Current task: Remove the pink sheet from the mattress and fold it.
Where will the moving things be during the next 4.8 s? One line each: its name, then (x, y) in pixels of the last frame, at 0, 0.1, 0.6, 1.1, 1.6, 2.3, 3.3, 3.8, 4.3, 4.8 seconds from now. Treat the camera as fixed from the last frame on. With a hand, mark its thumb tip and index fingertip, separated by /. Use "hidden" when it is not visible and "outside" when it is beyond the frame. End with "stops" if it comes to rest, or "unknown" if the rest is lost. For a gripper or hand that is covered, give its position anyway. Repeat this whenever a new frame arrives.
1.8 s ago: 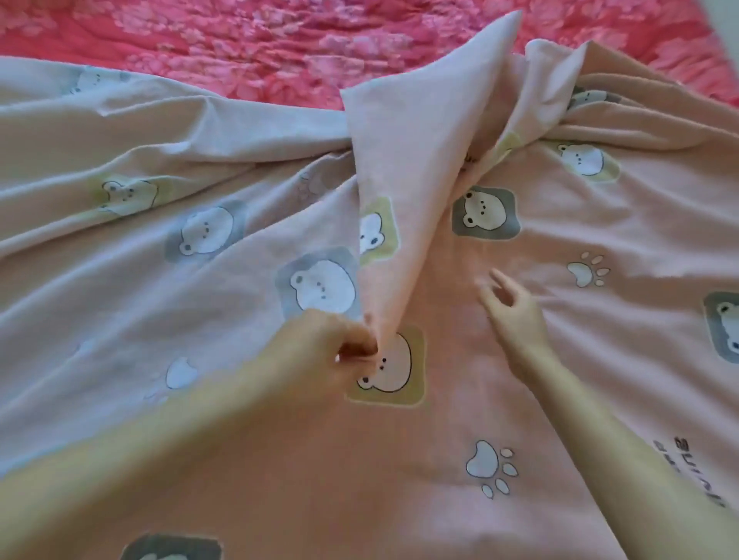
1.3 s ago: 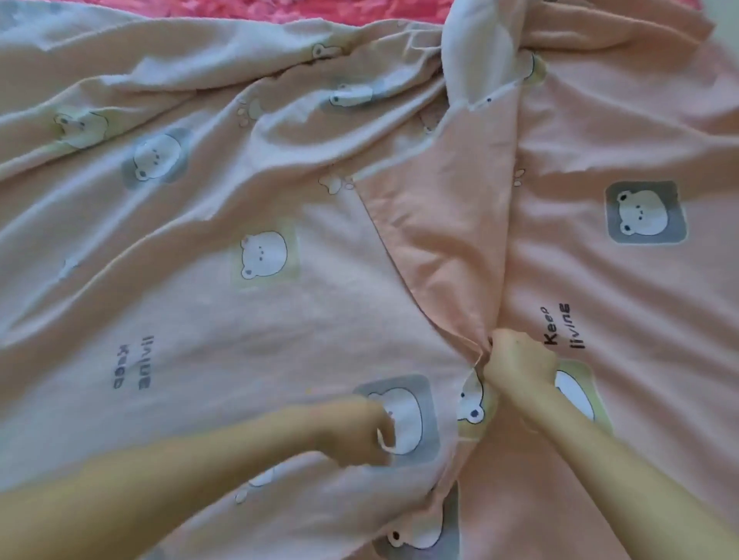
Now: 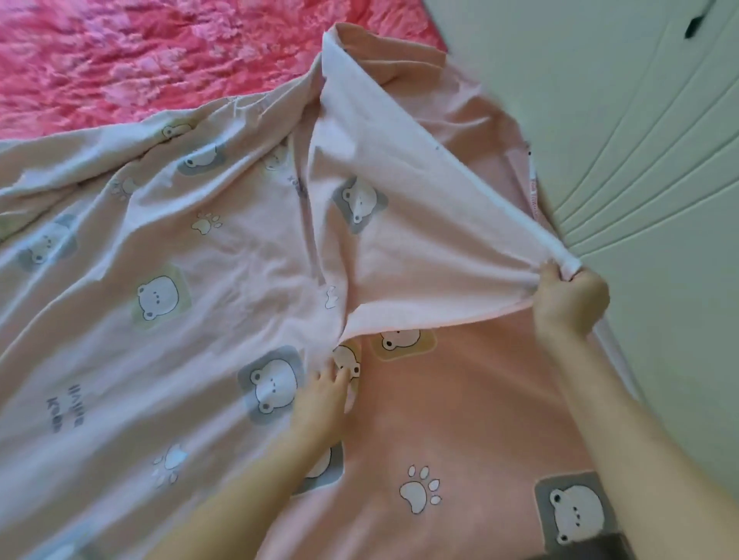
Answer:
pink bear-print bed sheet: (277, 312) (283, 313) (298, 363) (332, 558) (522, 449) (584, 458) (605, 463) (589, 455) (577, 439) (540, 382)
left hand: (343, 402)/(344, 368) (332, 419)/(334, 386) (336, 483)/(329, 501) outside (623, 517)/(616, 507) (629, 434)/(633, 433) (687, 457)/(661, 440) (661, 440)/(641, 420) (626, 338)/(611, 331) (608, 323)/(619, 306)
right hand: (554, 260)/(551, 277) (589, 289)/(591, 306) (691, 445)/(678, 440) outside outside outside outside/(682, 559) (595, 519)/(610, 525) outside outside

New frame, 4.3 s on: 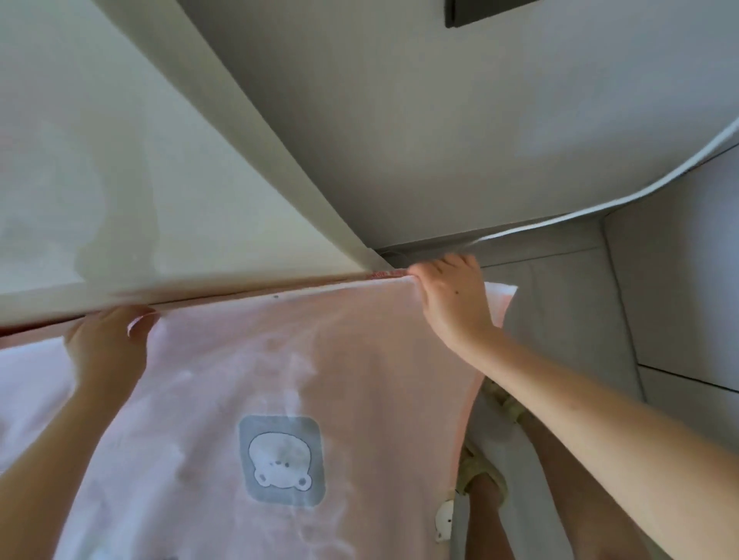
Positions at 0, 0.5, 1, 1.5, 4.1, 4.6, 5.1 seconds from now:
pink bear-print bed sheet: (231, 421) (155, 477) outside outside (16, 504) (84, 497) (84, 497)
left hand: (147, 307)/(145, 313) (119, 330)/(99, 312) outside outside (1, 558)/outside (2, 556)/outside outside
right hand: (430, 284)/(415, 278) (426, 312)/(416, 306) (12, 386)/(22, 380) outside outside outside outside

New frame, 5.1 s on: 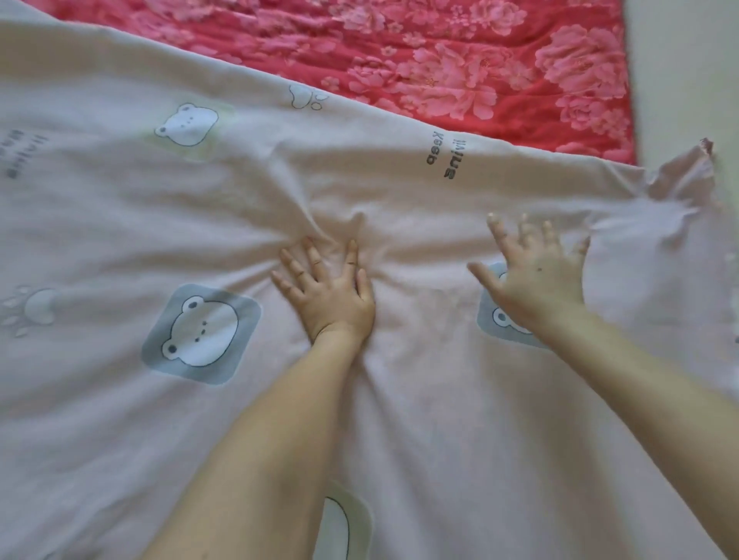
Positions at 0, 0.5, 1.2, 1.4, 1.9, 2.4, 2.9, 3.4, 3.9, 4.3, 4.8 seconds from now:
pink bear-print bed sheet: (358, 312) (358, 312) (358, 312) (358, 312) outside outside outside hidden hidden hidden outside
left hand: (360, 272)/(350, 243) outside/(124, 520) outside outside outside outside outside outside outside outside outside
right hand: (469, 261)/(493, 216) (311, 441)/(343, 373) unknown

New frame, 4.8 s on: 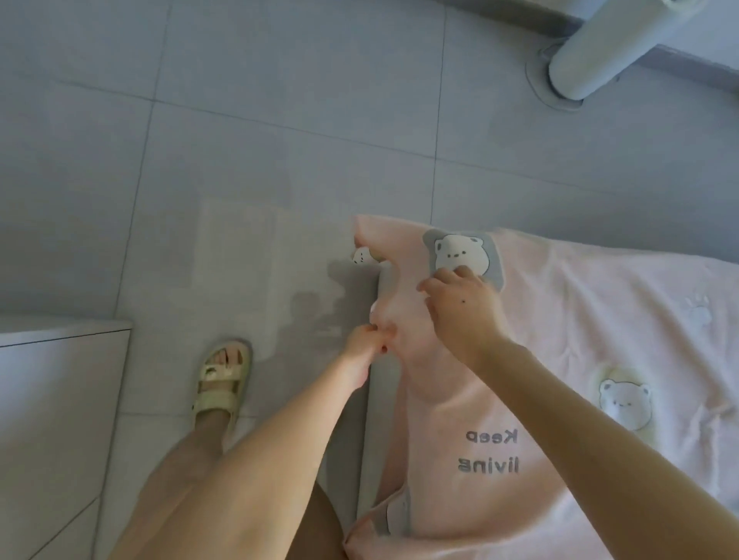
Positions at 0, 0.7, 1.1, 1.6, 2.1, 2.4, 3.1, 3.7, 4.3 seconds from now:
pink bear-print bed sheet: (577, 404) (468, 336) (502, 344) (523, 337) (513, 326) (518, 284) outside hidden hidden
left hand: (395, 329)/(399, 332) (315, 222)/(300, 245) (314, 269)/(319, 281) (369, 206)/(369, 235) (371, 223)/(367, 221) (380, 140)/(372, 126) outside/(705, 294) outside unknown
right hand: (439, 299)/(423, 286) (394, 175)/(379, 179) (393, 206)/(378, 200) (493, 227)/(494, 240) (496, 226)/(490, 238) (490, 219)/(490, 230) outside outside unknown

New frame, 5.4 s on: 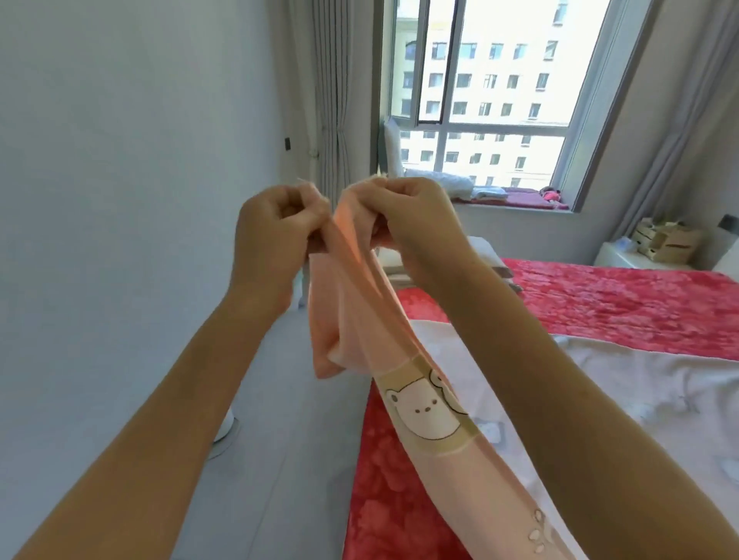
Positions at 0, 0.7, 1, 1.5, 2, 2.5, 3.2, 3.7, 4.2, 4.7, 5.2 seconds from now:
pink bear-print bed sheet: (508, 439) outside outside outside (680, 419) (655, 423) (718, 440) outside outside outside outside
left hand: (324, 208)/(332, 217) outside outside outside (598, 437)/(601, 444) (525, 428)/(528, 431) (658, 292)/(661, 291) outside outside outside outside
right hand: (366, 199)/(356, 226) outside outside outside outside outside outside outside outside outside outside

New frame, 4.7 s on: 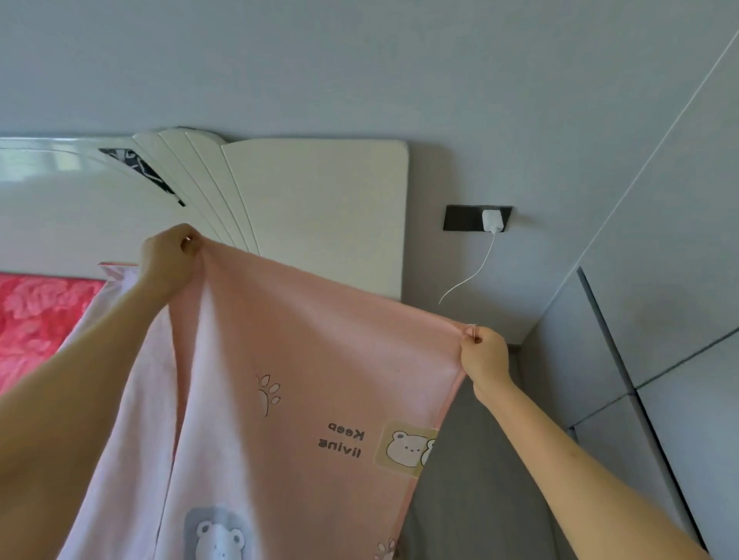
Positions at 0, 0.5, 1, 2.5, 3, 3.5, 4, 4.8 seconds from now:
pink bear-print bed sheet: (266, 404) (324, 301) (283, 334) (204, 348) (245, 342) (319, 322) (353, 312) (388, 341)
left hand: (189, 245)/(196, 246) (292, 221)/(296, 224) (291, 330)/(274, 331) (158, 285)/(167, 263) (285, 323)/(291, 308) (375, 315)/(377, 305) (414, 321)/(416, 319) (409, 317)/(407, 320)
right hand: (472, 335)/(459, 335) (470, 278)/(462, 281) (420, 307)/(417, 311) (267, 290)/(260, 284) (377, 320)/(375, 312) (400, 323)/(401, 309) (436, 321)/(438, 330) (453, 339)/(454, 334)

